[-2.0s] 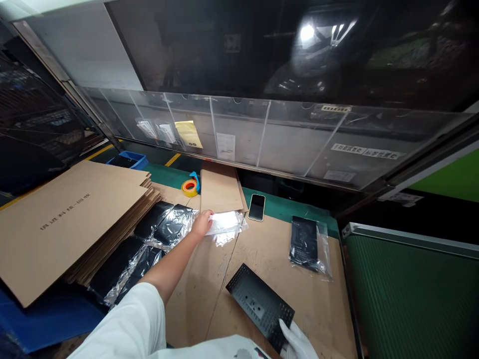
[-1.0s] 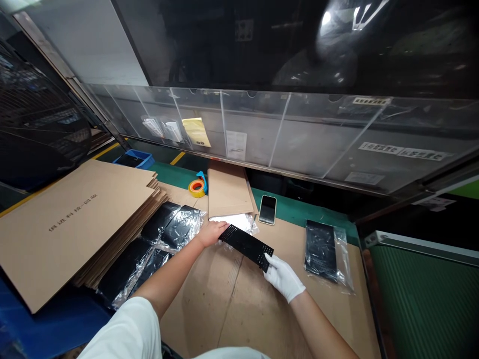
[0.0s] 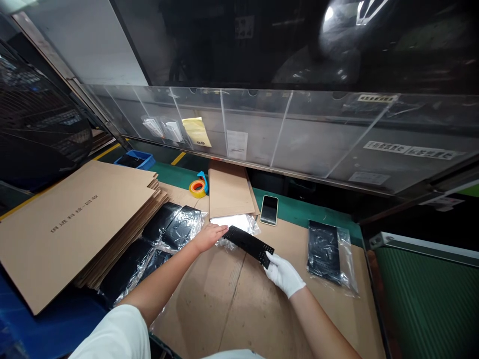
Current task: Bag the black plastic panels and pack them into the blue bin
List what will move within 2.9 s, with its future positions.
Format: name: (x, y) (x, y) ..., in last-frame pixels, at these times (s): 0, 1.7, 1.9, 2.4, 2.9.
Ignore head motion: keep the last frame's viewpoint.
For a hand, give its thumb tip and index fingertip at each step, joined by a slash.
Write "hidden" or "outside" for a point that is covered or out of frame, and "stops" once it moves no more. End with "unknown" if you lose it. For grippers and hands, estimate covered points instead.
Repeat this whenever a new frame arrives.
black perforated plastic panel: (249, 244) (251, 241) (261, 244) (317, 310) outside
clear plastic bag: (227, 240) (247, 230) (259, 236) (315, 296) outside
left hand: (219, 234)/(230, 231) (255, 250)/(254, 239) (239, 251)/(241, 244) outside outside
right hand: (265, 252)/(264, 247) (258, 258)/(257, 246) (273, 275)/(269, 255) outside/(325, 325) outside

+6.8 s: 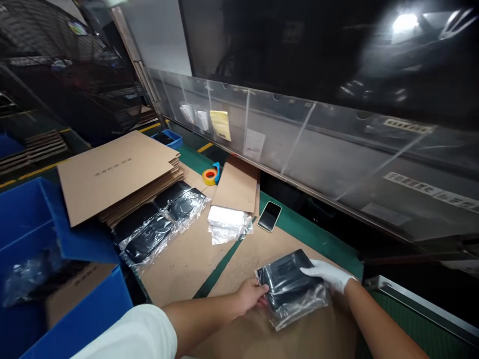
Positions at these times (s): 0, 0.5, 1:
stack of bagged black panels: (290, 282) (280, 261) (121, 311)
left hand: (270, 282)/(269, 292) (208, 342)/(221, 302) (100, 296)/(121, 296)
right hand: (298, 268)/(294, 269) (288, 256)/(285, 250) (133, 298)/(146, 290)

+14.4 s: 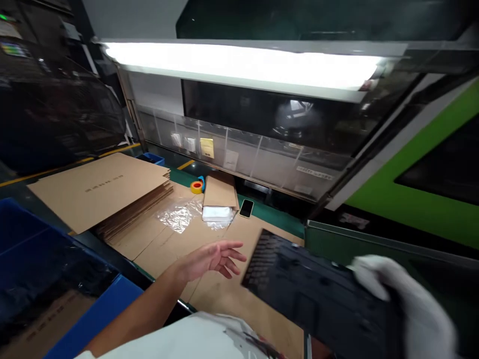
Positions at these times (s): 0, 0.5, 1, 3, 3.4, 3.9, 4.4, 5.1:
black perforated plastic panel: hidden (251, 279) (258, 282) hidden (219, 298) (217, 287) (208, 287) (218, 270)
clear plastic bag: (179, 215) (179, 215) (179, 215) (192, 257) (190, 259) (186, 266) (177, 272) (203, 271)
left hand: (222, 248)/(241, 249) (211, 251)/(220, 242) (214, 247)/(221, 227) (200, 280)/(199, 280) (195, 287)/(201, 287) (202, 296)/(210, 290) (199, 277)/(203, 271) (214, 250)/(215, 252)

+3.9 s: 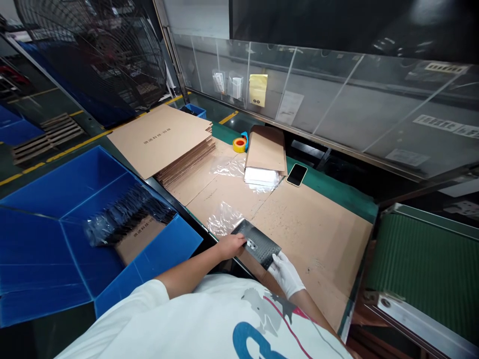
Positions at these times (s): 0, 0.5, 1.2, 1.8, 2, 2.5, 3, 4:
black perforated plastic panel: (255, 243) (246, 241) (258, 231) (333, 193) (358, 192) (370, 192) (311, 237) (301, 251)
clear plastic bag: (227, 220) (219, 223) (244, 231) (421, 202) (432, 188) (408, 195) (369, 283) (342, 291)
left hand: (240, 247)/(248, 243) (238, 232)/(243, 227) (255, 213)/(256, 214) (328, 215)/(346, 202) (321, 189)/(308, 169) (330, 240)/(315, 242) (342, 251)/(369, 238) (295, 228)/(287, 221)
right hand: (272, 253)/(270, 249) (259, 245)/(257, 240) (278, 240)/(276, 232) (345, 237)/(345, 215) (370, 246)/(368, 218) (385, 247)/(380, 222) (343, 252)/(331, 230) (366, 263)/(347, 265)

